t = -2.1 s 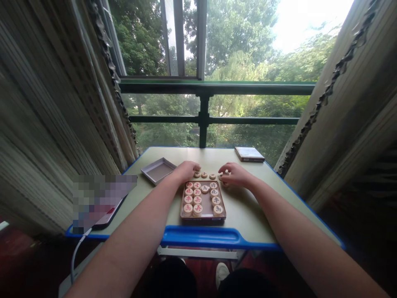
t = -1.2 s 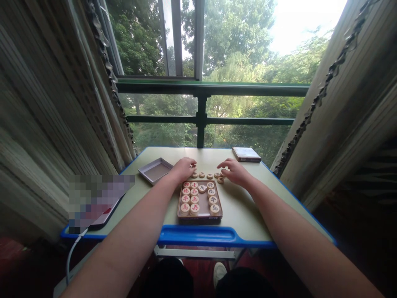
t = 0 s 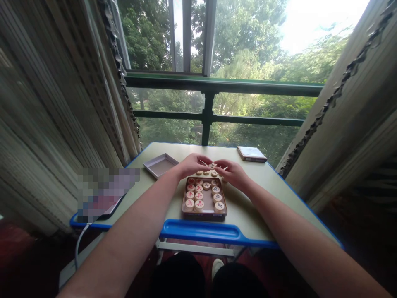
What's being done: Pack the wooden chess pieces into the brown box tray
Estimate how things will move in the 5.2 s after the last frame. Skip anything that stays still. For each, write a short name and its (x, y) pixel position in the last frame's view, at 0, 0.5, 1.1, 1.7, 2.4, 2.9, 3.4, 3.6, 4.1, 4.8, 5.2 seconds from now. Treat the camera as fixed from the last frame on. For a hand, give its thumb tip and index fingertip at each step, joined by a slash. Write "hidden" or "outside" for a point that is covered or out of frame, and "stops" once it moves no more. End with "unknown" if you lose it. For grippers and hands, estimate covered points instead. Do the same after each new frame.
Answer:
round wooden chess piece: (213, 166) (211, 171) (206, 182) stops
round wooden chess piece: (207, 173) (207, 173) (207, 173) (207, 173) (207, 173) (207, 173) (207, 173) (207, 173) (206, 166) (213, 164) (215, 163)
left hand: (212, 170)/(212, 164) (209, 169)/(211, 167) (208, 166)/(204, 169) (208, 166)/(204, 169) (208, 167)/(204, 170) (205, 168)/(206, 168) (208, 172)/(204, 168) (207, 169)/(206, 164) (208, 168)/(208, 163) (217, 164)/(211, 161) (215, 165)/(212, 161)
right hand: (215, 168)/(213, 164) (211, 175)/(212, 171) (207, 185)/(207, 181) (209, 182)/(209, 180) (214, 187)/(211, 185) (215, 175)/(214, 176) (221, 170)/(220, 171) (221, 170)/(220, 171) (220, 170)/(218, 172) (215, 166)/(215, 167) (218, 163)/(217, 165)

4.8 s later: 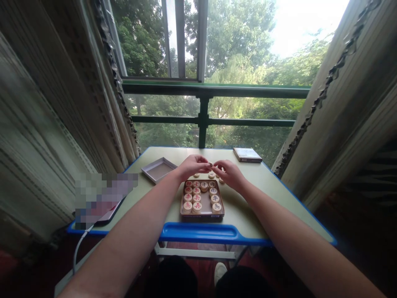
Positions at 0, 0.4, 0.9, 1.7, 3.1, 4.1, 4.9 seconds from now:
round wooden chess piece: (210, 166) (212, 164) (211, 164) (206, 190) (203, 193) stops
left hand: (213, 165)/(208, 163) (212, 166)/(209, 162) (211, 165)/(207, 163) (206, 160)/(202, 164) (203, 159)/(201, 163) (203, 160)/(202, 164) (204, 163)/(203, 166)
right hand: (212, 167)/(212, 168) (214, 164)/(214, 166) (213, 169)/(213, 163) (204, 190)/(206, 187) (206, 195)/(207, 190) stops

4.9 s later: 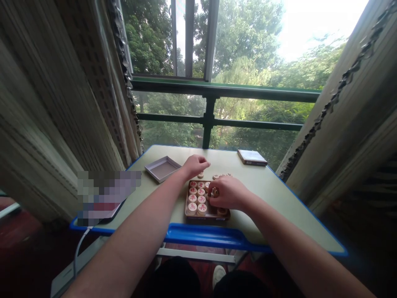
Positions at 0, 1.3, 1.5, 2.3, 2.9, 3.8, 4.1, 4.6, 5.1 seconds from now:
left hand: (210, 164)/(208, 168) (200, 169)/(201, 169) (201, 169)/(201, 169) (203, 174)/(203, 174) (204, 174)/(202, 173) (205, 174)/(202, 172) (204, 174)/(202, 172) (205, 174)/(203, 171) (205, 177)/(203, 174)
right hand: (212, 198)/(209, 194) (230, 172)/(226, 170) (226, 175)/(221, 173) (218, 178)/(217, 176) (218, 177)/(217, 175) (218, 176)/(217, 174) (218, 175)/(217, 174) (217, 174)/(215, 173) (220, 171)/(216, 169)

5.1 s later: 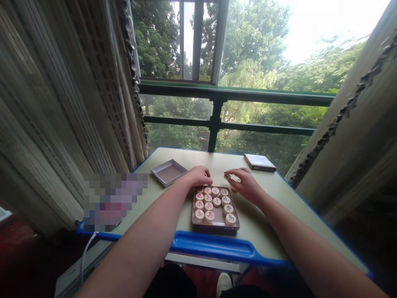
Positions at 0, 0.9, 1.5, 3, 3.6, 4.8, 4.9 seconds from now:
round wooden chess piece: (227, 176) (226, 180) (218, 198) stops
right hand: (228, 176)/(224, 174) (226, 182)/(225, 179) (223, 199)/(216, 191) (235, 186)/(233, 183) (235, 192)/(233, 188) stops

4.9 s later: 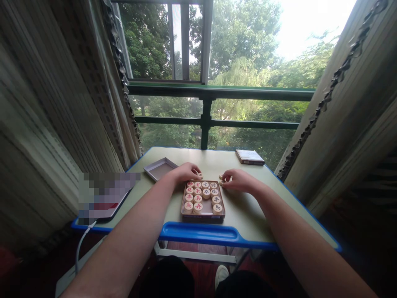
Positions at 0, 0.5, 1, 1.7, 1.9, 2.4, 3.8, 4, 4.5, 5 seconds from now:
round wooden chess piece: (200, 175) (201, 175) (200, 174) (206, 169) (211, 169) (211, 172) (208, 188) (206, 197) stops
left hand: (201, 180)/(201, 174) (202, 180)/(201, 175) (203, 180)/(201, 174) (209, 173)/(207, 168) (212, 173)/(210, 170) (212, 174)/(212, 172) (206, 180)/(204, 180) stops
right hand: (222, 185)/(222, 181) (223, 184)/(222, 181) (222, 183)/(223, 181) (218, 172)/(216, 168) (216, 172)/(212, 168) (214, 174)/(211, 173) (209, 193)/(209, 186) (206, 203)/(206, 195) (207, 204)/(208, 198) (208, 204)/(207, 199)

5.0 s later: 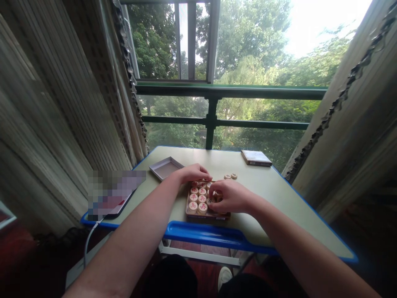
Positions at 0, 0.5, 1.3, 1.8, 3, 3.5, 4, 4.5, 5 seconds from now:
round wooden chess piece: (228, 177) (228, 177) (228, 177) (228, 177) (228, 177) (228, 177) (230, 184) (233, 186) (234, 180)
right hand: (213, 206)/(212, 200) (213, 207)/(211, 201) (213, 210)/(210, 203) (214, 208)/(209, 204) (214, 203)/(209, 200) (229, 176)/(228, 175) (229, 185)/(226, 182) (229, 187)/(227, 181) (225, 180)/(224, 177)

